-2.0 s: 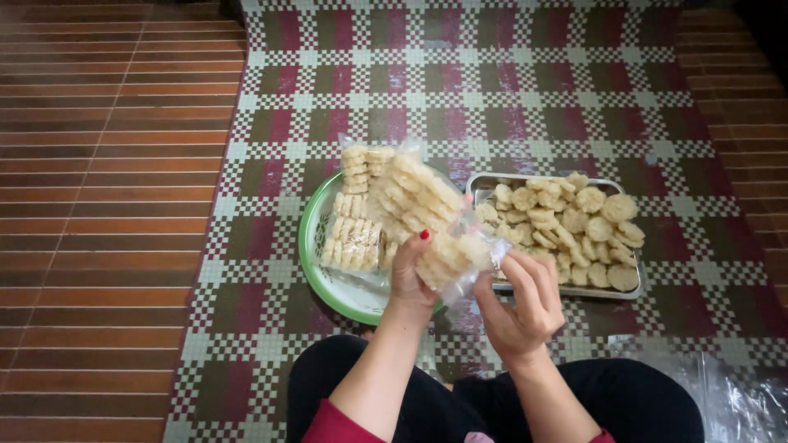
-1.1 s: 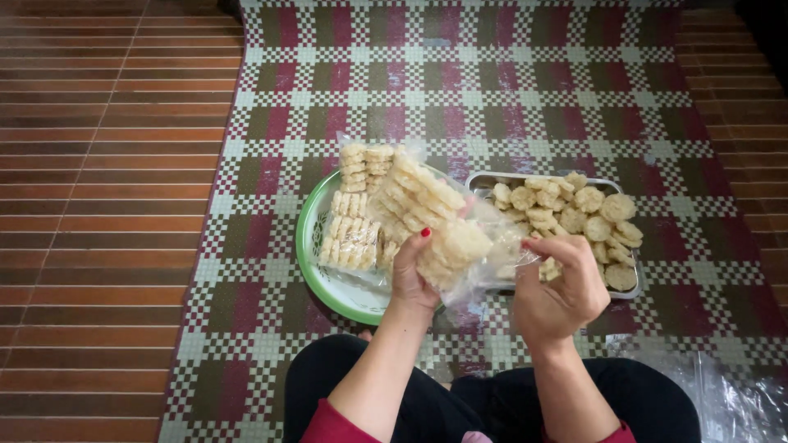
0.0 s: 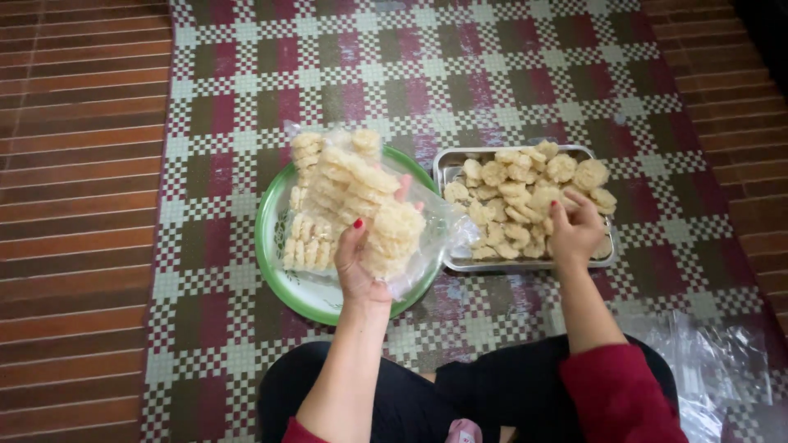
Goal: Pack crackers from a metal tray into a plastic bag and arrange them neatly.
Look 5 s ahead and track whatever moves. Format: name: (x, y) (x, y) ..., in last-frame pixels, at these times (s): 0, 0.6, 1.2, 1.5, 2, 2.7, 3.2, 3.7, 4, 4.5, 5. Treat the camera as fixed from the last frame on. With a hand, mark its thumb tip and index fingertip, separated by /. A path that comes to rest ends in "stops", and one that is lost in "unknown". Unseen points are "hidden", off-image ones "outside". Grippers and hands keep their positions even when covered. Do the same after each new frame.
clear plastic bag of crackers: (372, 212) (390, 208) (412, 218) (419, 222) (418, 225) (466, 429) outside outside (412, 425) (397, 437) (406, 436)
round pale cracker: (399, 221) (426, 221) hidden hidden hidden hidden hidden hidden hidden hidden hidden
round pale cracker: (545, 201) (469, 264) (468, 237) (468, 232) hidden hidden hidden hidden hidden hidden hidden
left hand: (362, 217)/(368, 173) (386, 233)/(399, 193) (411, 236)/(421, 210) (426, 244)/(442, 212) (419, 232)/(426, 217) outside/(478, 423) outside outside/(419, 413) (356, 425)/(414, 366) outside/(406, 361) outside/(422, 341)
right hand: (555, 205)/(564, 196) (505, 290)/(500, 269) (492, 265)/(491, 259) (497, 258)/(508, 237) (449, 281)/(472, 283) (492, 403)/(527, 409) outside outside outside outside outside/(484, 441)

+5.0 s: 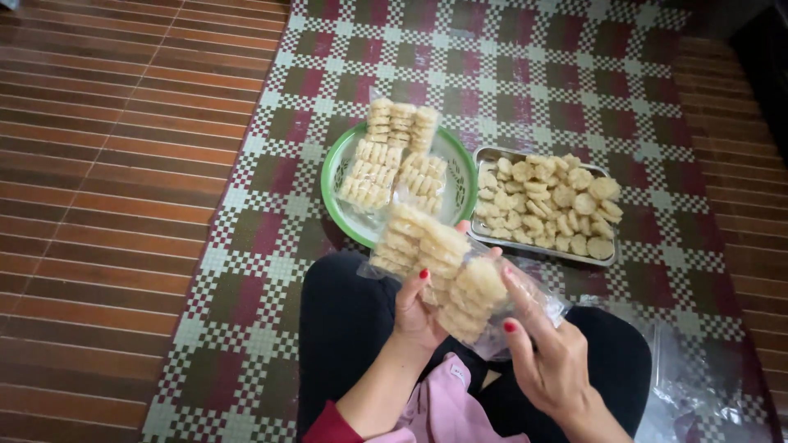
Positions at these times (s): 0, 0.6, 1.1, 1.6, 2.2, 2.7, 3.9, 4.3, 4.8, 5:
clear plastic bag of crackers: (446, 273) (434, 237) (431, 198) (428, 194) (419, 192) (414, 196) (428, 214) (430, 217) (437, 219) (438, 221)
round pale cracker: hidden hidden hidden (585, 170) (574, 157) (567, 191) (486, 219) (485, 214) (493, 210) (486, 209)
left hand: (427, 277)/(465, 225) (420, 241)/(422, 187) (416, 191)/(421, 159) (412, 188)/(415, 159) (403, 187)/(407, 159) (397, 195)/(412, 162) (414, 221)/(444, 182) (418, 230)/(435, 195) (424, 234)/(441, 183) (431, 236)/(443, 205)
right hand: (507, 324)/(505, 273) (582, 276)/(564, 261) (551, 186)/(559, 171) (557, 184)/(564, 178) (572, 166)/(579, 167) (567, 213)/(563, 211) (503, 242)/(510, 230) (500, 243)/(507, 221) (506, 234)/(520, 229) (505, 236)/(514, 229)

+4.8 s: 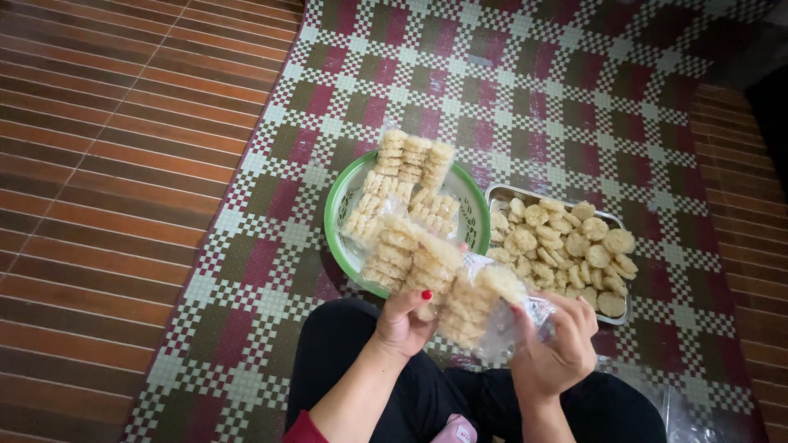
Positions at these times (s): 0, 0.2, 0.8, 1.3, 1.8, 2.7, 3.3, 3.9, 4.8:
clear plastic bag of crackers: (440, 283) (440, 283) (442, 287) (449, 285) (449, 285) (449, 285) (444, 291) (511, 400) outside
left hand: (425, 302)/(445, 241) (432, 300)/(446, 262) (435, 302)/(431, 298) (440, 306)/(448, 271) (442, 308)/(452, 273) (439, 306)/(456, 270) (434, 302)/(445, 278) outside/(459, 337) outside/(444, 426)
right hand: (512, 306)/(529, 304) (512, 308)/(523, 303) (511, 310)/(521, 299) (498, 317)/(523, 304) (504, 311)/(517, 292) (512, 301)/(518, 274) (498, 306)/(512, 310) (539, 385)/(543, 394) outside/(459, 440)

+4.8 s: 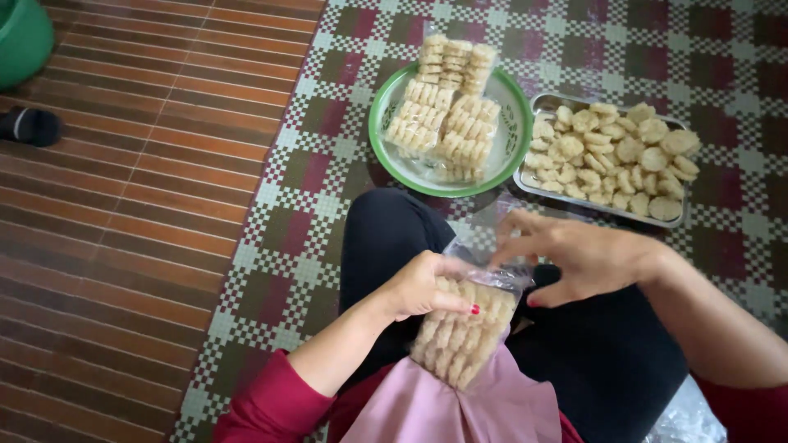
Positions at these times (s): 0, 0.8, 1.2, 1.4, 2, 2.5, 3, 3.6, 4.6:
clear plastic bag of crackers: (465, 322) (470, 330) (462, 323) (457, 306) (456, 312) (455, 311) (455, 307) (459, 307) (464, 314)
left hand: (481, 317)/(488, 281) (483, 315)/(487, 288) (478, 297)/(479, 275) (469, 271)/(467, 260) (461, 264)/(455, 258) (459, 256)/(457, 257) (456, 250)/(453, 256) (461, 240)/(464, 237) (458, 250)/(447, 245)
right hand: (531, 296)/(495, 268) (459, 264)/(464, 233) (524, 189)/(523, 168) (513, 242)/(507, 232) (467, 258)/(471, 257) (475, 231)/(480, 239) (530, 211)/(527, 219) (478, 264)/(483, 241) (489, 261)/(480, 263)

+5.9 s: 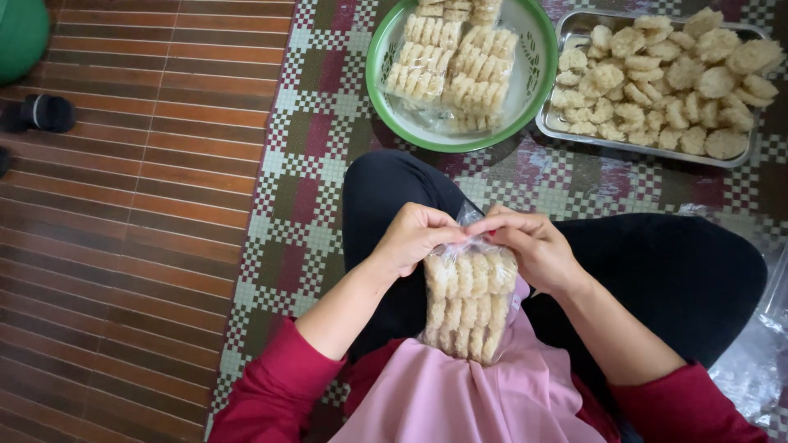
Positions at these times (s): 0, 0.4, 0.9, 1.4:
clear plastic bag of crackers: (468, 295) (467, 298) (470, 303) (485, 281)
left hand: (463, 236)/(460, 237) (460, 244)/(464, 210) (447, 250)/(467, 245) (472, 271)/(467, 238)
right hand: (485, 233)/(468, 228) (499, 276)/(467, 245) (477, 309)/(479, 257) (504, 272)/(496, 250)

